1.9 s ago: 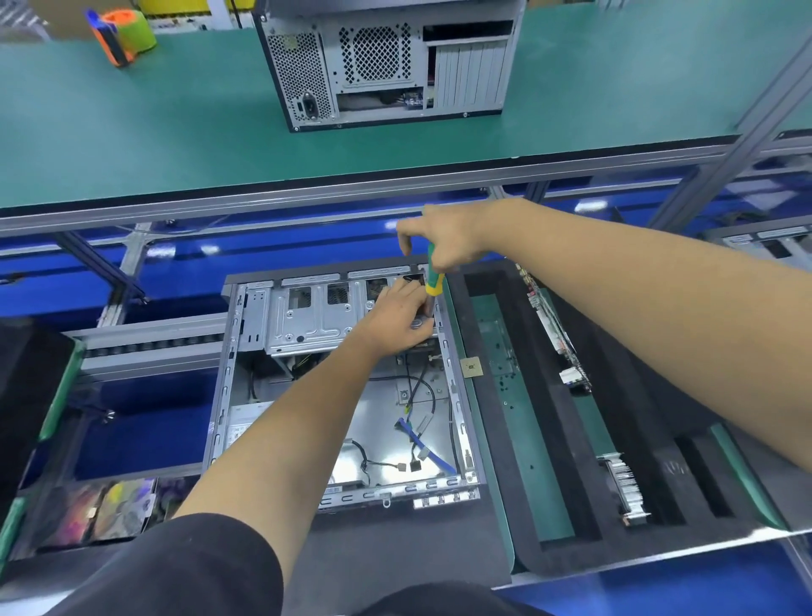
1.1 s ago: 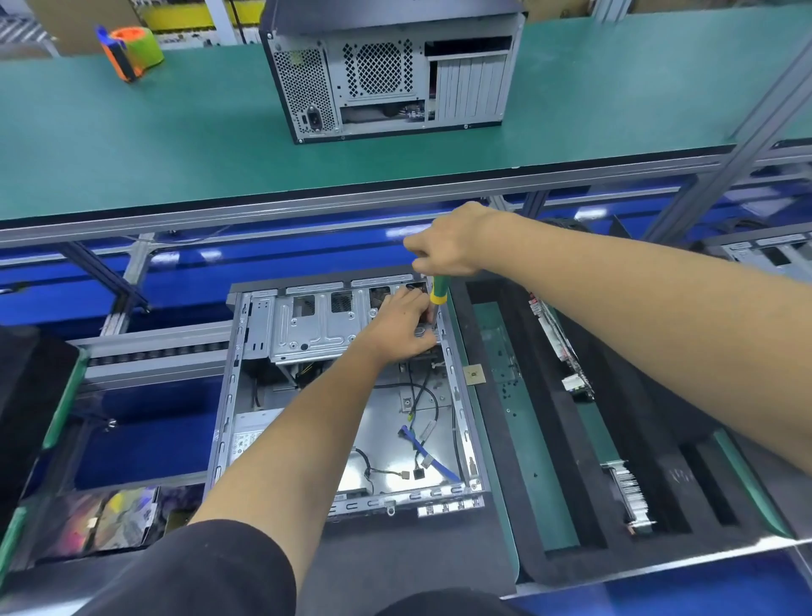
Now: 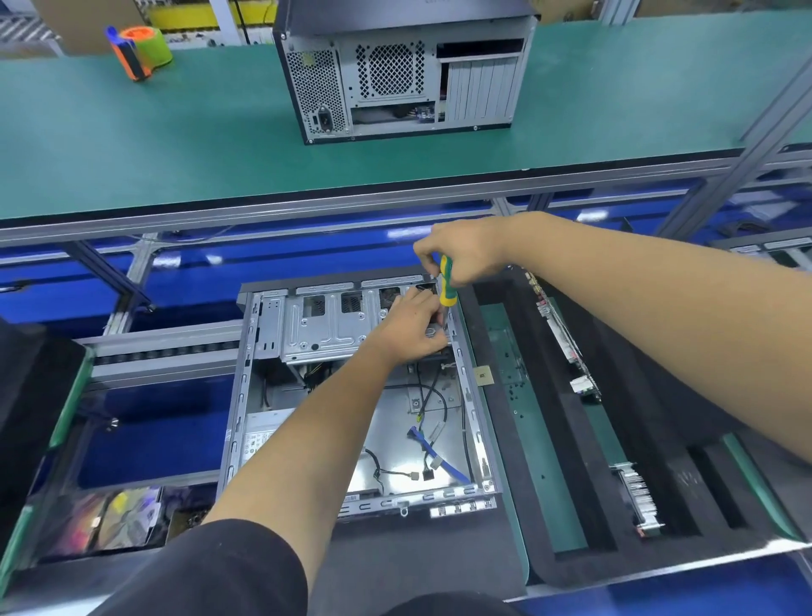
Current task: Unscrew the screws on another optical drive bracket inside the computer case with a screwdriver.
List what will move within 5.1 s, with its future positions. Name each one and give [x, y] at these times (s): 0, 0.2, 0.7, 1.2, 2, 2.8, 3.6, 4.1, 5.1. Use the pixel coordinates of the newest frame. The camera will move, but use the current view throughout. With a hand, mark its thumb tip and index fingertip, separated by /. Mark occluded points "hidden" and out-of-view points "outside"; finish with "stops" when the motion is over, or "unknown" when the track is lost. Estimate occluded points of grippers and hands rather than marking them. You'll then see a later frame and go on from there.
green and yellow screwdriver: [448, 293] [445, 293] [459, 283] [474, 289] [606, 460] [606, 464] [458, 281] [402, 283] [378, 275]
left hand: [437, 330]/[437, 324] [439, 331]/[435, 324] [440, 329]/[437, 326] [436, 309]/[432, 308] [541, 445]/[551, 452] [546, 482]/[548, 481] [434, 327]/[447, 316] [391, 316]/[398, 314] [371, 301]/[380, 304]
right hand: [457, 276]/[443, 273] [448, 278]/[443, 283] [482, 259]/[464, 270] [497, 271]/[477, 274] [625, 459]/[638, 462] [612, 457]/[626, 457] [458, 243]/[466, 231] [391, 247]/[403, 239] [365, 235]/[377, 234]

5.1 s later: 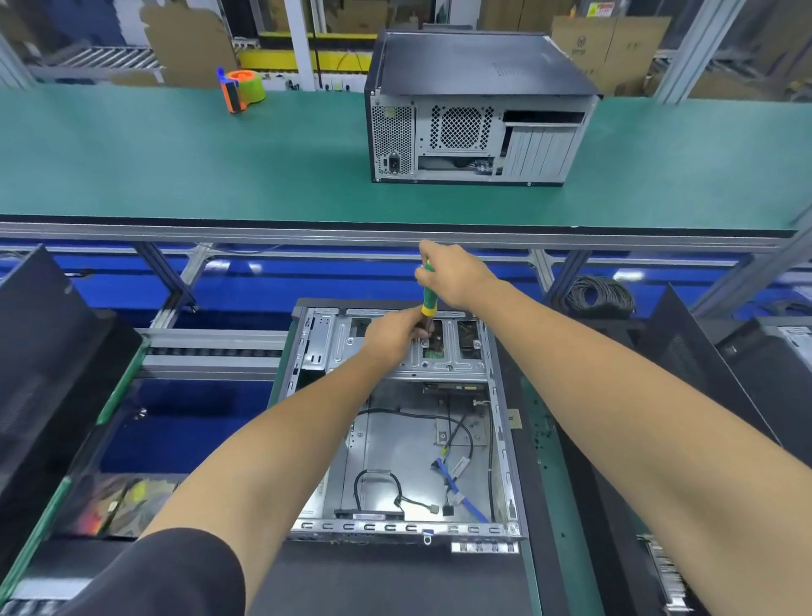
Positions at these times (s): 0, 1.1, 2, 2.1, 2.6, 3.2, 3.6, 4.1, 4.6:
green and yellow screwdriver: [429, 306] [422, 311] [427, 308] [430, 310] [429, 310] [429, 308] [428, 308] [444, 308] [451, 320]
left hand: [416, 330]/[424, 333] [427, 349]/[420, 337] [427, 348]/[423, 337] [427, 347]/[422, 336] [425, 346]/[422, 337] [426, 345]/[420, 338] [424, 346]/[420, 338] [424, 343]/[420, 338] [420, 335]/[414, 339]
right hand: [423, 269]/[433, 269] [423, 286]/[413, 288] [432, 288]/[419, 281] [428, 292]/[424, 282] [431, 288]/[422, 285] [425, 279]/[423, 280] [437, 286]/[424, 296] [459, 286]/[442, 295] [464, 309]/[449, 305]

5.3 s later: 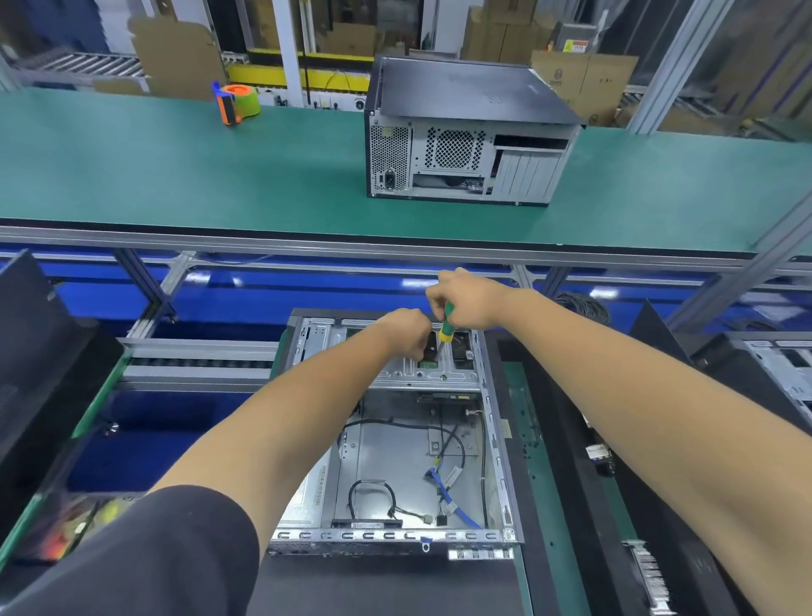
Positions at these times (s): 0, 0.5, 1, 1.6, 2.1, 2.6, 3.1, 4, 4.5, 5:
green and yellow screwdriver: [447, 333] [448, 330] [428, 332] [424, 334] [422, 338] [424, 343] [424, 339] [430, 337] [424, 346] [425, 346]
left hand: [414, 351]/[413, 349] [418, 349]/[415, 346] [420, 372]/[420, 368] [421, 369]/[420, 368] [425, 376]/[419, 371] [426, 380]/[418, 369] [427, 379]/[418, 370] [425, 317]/[440, 301] [438, 335]/[427, 294] [410, 316]/[423, 319]
right hand: [459, 320]/[445, 320] [457, 314]/[447, 314] [432, 307]/[429, 308] [418, 305]/[423, 304] [433, 320]/[409, 323] [436, 328]/[427, 331] [435, 315]/[423, 318] [422, 360]/[422, 337] [416, 359]/[424, 372] [415, 360]/[424, 374]

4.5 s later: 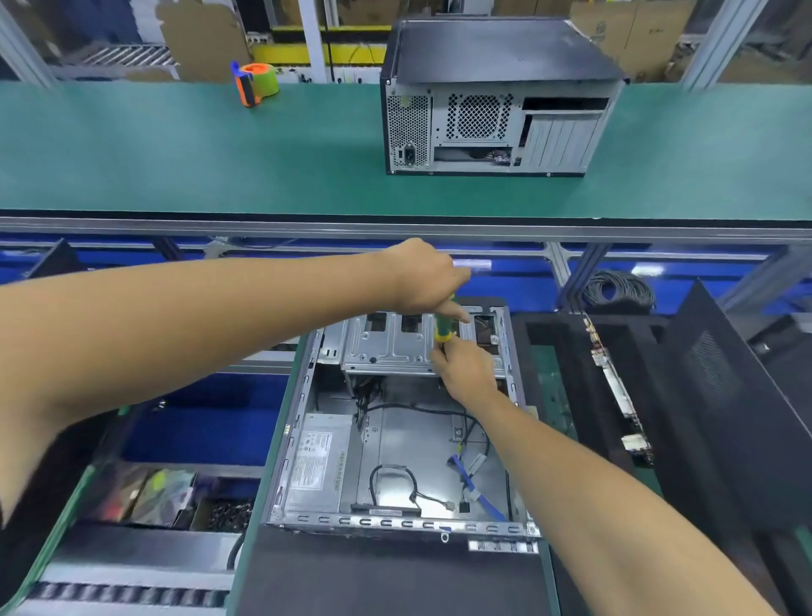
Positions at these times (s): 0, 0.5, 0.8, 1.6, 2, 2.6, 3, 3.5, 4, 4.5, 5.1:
left hand: [458, 320]/[447, 277] [429, 300]/[443, 303] [478, 320]/[455, 283] [465, 320]/[442, 281] [463, 320]/[438, 280] [478, 317]/[430, 283] [471, 287]/[416, 288] [444, 364]/[437, 347] stops
right hand: [437, 344]/[445, 357] [436, 345]/[445, 360] [437, 343]/[450, 366] [438, 347]/[451, 367] [436, 349]/[450, 366] [449, 337]/[451, 324] [469, 288]/[446, 295] [447, 291]/[452, 289] [461, 303]/[447, 288] [453, 303]/[437, 294] [452, 310]/[436, 299]

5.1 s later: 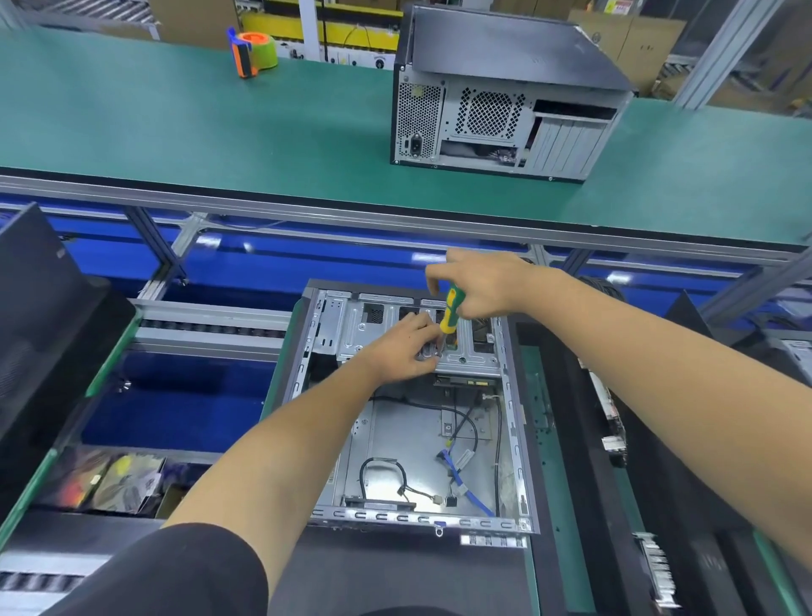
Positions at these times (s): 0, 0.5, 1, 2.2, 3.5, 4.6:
right hand: [458, 306]/[442, 295] [452, 297]/[448, 303] [460, 303]/[446, 299] [451, 297]/[434, 295] [463, 299]/[471, 291] [463, 298]/[458, 293]

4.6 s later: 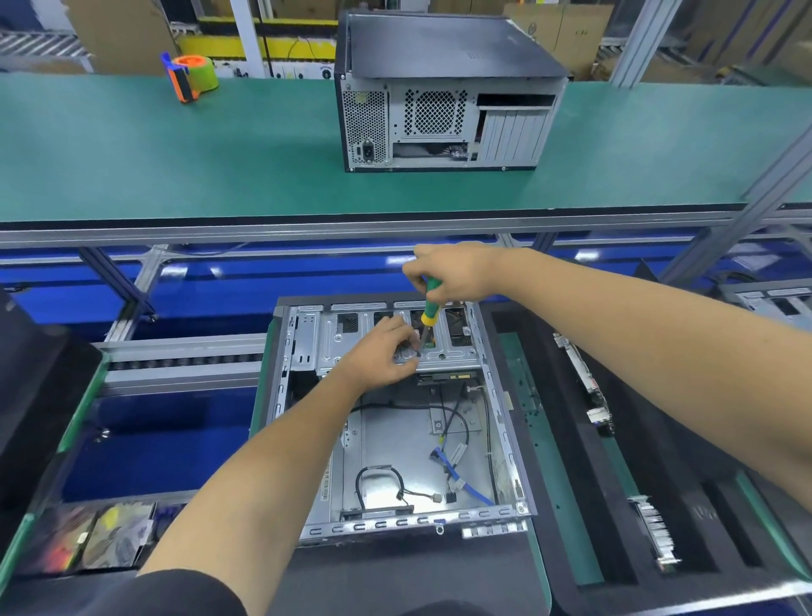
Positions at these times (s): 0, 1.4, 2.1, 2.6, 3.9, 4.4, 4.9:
green and yellow screwdriver: [429, 315] [498, 342] [590, 412] [594, 460] [530, 320] [479, 346] [469, 345]
left hand: [416, 359]/[415, 348] [426, 355]/[419, 352] [553, 432]/[554, 432] [567, 510]/[551, 481] [467, 321]/[462, 306] [415, 327]/[411, 325] [410, 326]/[406, 328]
right hand: [432, 296]/[427, 291] [526, 342]/[534, 349] [592, 441]/[621, 429] [605, 483]/[624, 469] [549, 329]/[567, 325] [509, 341]/[514, 339] [499, 338]/[505, 342]

